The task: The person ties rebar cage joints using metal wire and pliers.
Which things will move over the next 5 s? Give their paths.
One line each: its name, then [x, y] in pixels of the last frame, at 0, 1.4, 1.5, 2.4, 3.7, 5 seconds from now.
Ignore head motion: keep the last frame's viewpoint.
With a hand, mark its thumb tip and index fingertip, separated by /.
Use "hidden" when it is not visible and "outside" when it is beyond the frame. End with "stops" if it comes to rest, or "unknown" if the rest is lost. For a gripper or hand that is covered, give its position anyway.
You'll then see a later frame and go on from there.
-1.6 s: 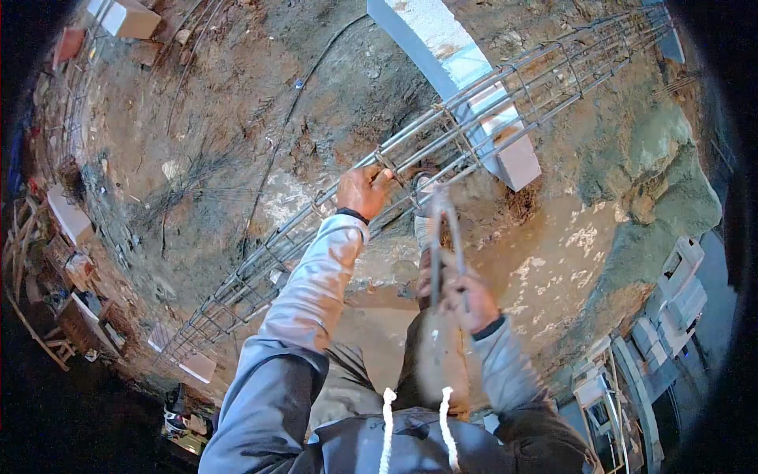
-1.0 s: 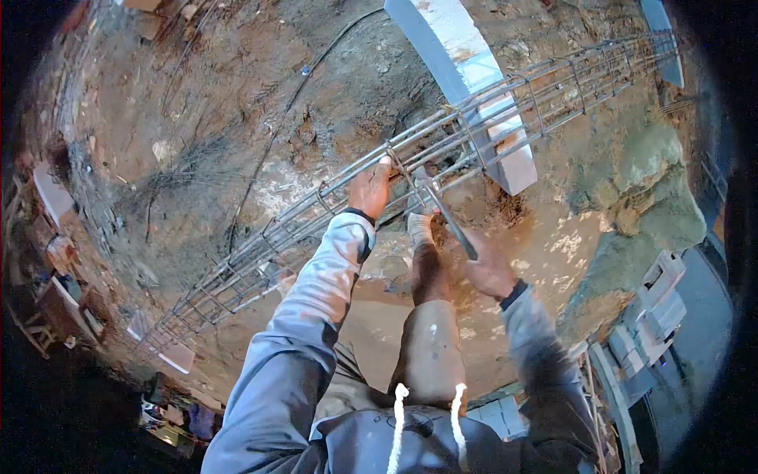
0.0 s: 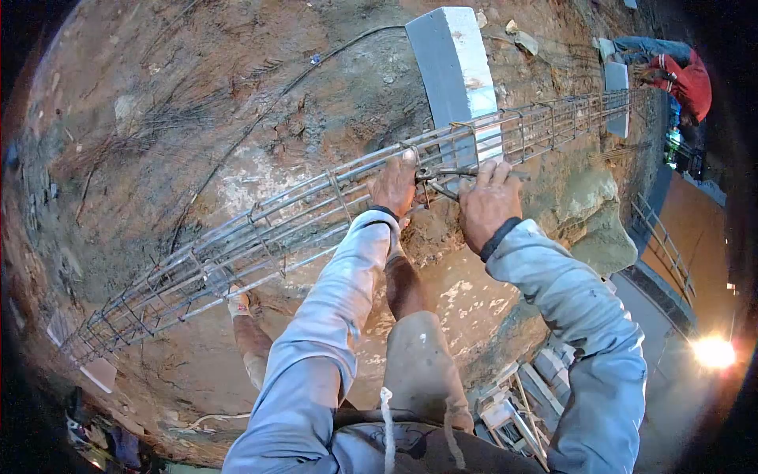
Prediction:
long-handled metal pliers: [462, 184] [432, 193] [439, 190] [456, 180] [474, 219] [470, 187]
left hand: [412, 155]/[398, 163] [447, 210]/[438, 180] [448, 202]/[439, 175] [435, 191]/[418, 163] [431, 173]/[418, 175] [418, 167]/[409, 172]
right hand: [469, 194]/[478, 178] [437, 217]/[440, 209] [449, 215]/[451, 206] [481, 180]/[484, 168] [490, 241]/[495, 238] [487, 205]/[488, 202]

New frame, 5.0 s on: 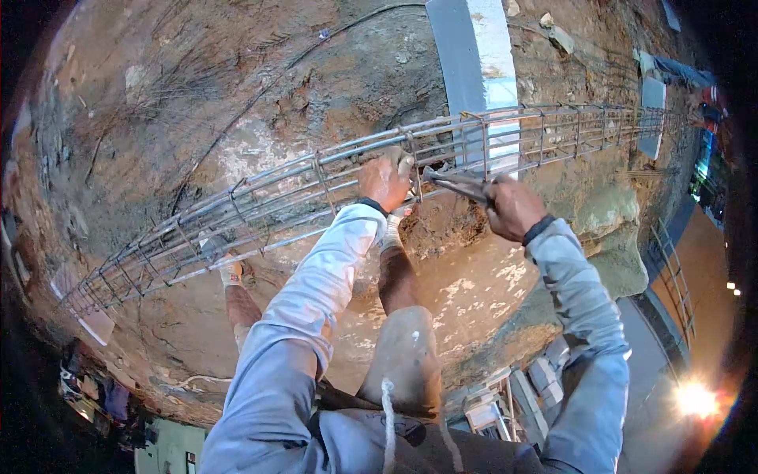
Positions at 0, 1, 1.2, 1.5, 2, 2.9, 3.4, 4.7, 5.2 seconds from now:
long-handled metal pliers: [467, 187] [442, 135] [448, 145] [449, 152] [454, 170] [431, 163] [430, 173] [464, 172] [460, 168]
left hand: [410, 158]/[401, 161] [405, 160]/[402, 161] [404, 163]/[403, 161] [404, 163]/[404, 158] [411, 159]/[402, 159] [407, 162]/[405, 161] [405, 176]/[399, 160] [467, 194]/[443, 153] [433, 194]/[410, 174]
right hand: [484, 211]/[486, 207] [454, 147]/[457, 134] [464, 155]/[470, 147] [450, 167]/[463, 159] [449, 180]/[460, 169] [433, 166]/[443, 152] [444, 178]/[456, 180] [492, 180]/[497, 176] [490, 189]/[505, 182]

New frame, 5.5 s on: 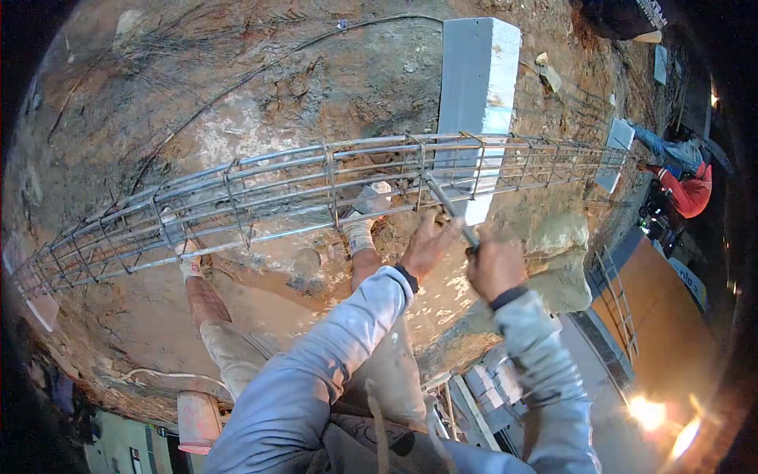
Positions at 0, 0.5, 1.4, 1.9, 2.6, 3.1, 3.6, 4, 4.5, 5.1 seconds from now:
long-handled metal pliers: [454, 214] [411, 225] [404, 179] [393, 183] [387, 190] [387, 190] [386, 185] [440, 214] [474, 197] [470, 190]
left hand: [456, 220]/[450, 208] [420, 227]/[415, 226] [406, 185]/[404, 167] [401, 190]/[389, 184] [396, 191]/[388, 186] [398, 195]/[390, 189] [402, 180]/[394, 190] [406, 195]/[398, 184] [402, 202]/[397, 187] [404, 203]/[398, 189]
right hand: [472, 259]/[482, 252] [444, 176]/[441, 165] [434, 167]/[442, 168] [425, 188]/[429, 180] [415, 199]/[420, 196] [429, 180]/[436, 182] [367, 237]/[388, 218] [448, 254]/[448, 221] [493, 222]/[483, 194] [478, 217]/[470, 187]

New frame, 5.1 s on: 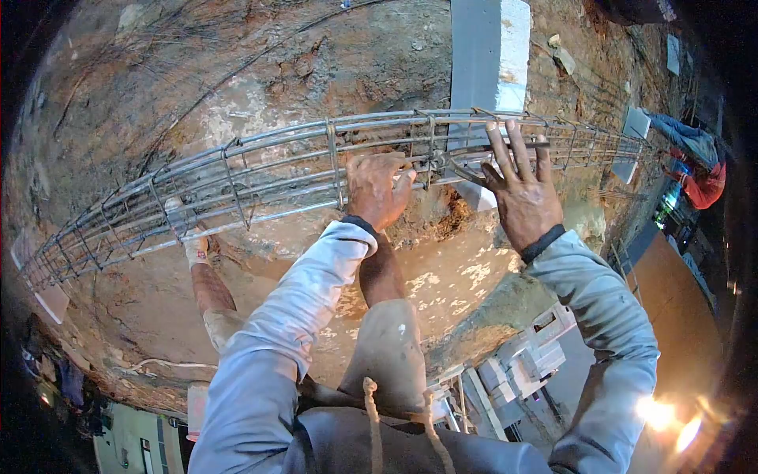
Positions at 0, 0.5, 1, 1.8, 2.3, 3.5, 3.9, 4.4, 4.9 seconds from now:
long-handled metal pliers: [483, 162] [476, 154] [477, 157] [467, 149] [468, 148] [484, 174] [471, 179] [471, 181] [485, 185]
left hand: [412, 177]/[406, 163] [408, 176]/[402, 165] [408, 174]/[406, 162] [408, 157]/[402, 154] [480, 104]/[475, 92] [494, 169]/[492, 161] [407, 146]/[417, 124] [412, 174]/[421, 139] [477, 190]/[476, 165]
right hand: [494, 192]/[484, 160] [493, 165]/[497, 146] [501, 179]/[493, 144] [481, 200]/[487, 171] [475, 197]/[498, 180] [506, 191]/[504, 150] [501, 194]/[511, 184] [493, 206]/[504, 200] [497, 205]/[505, 204]

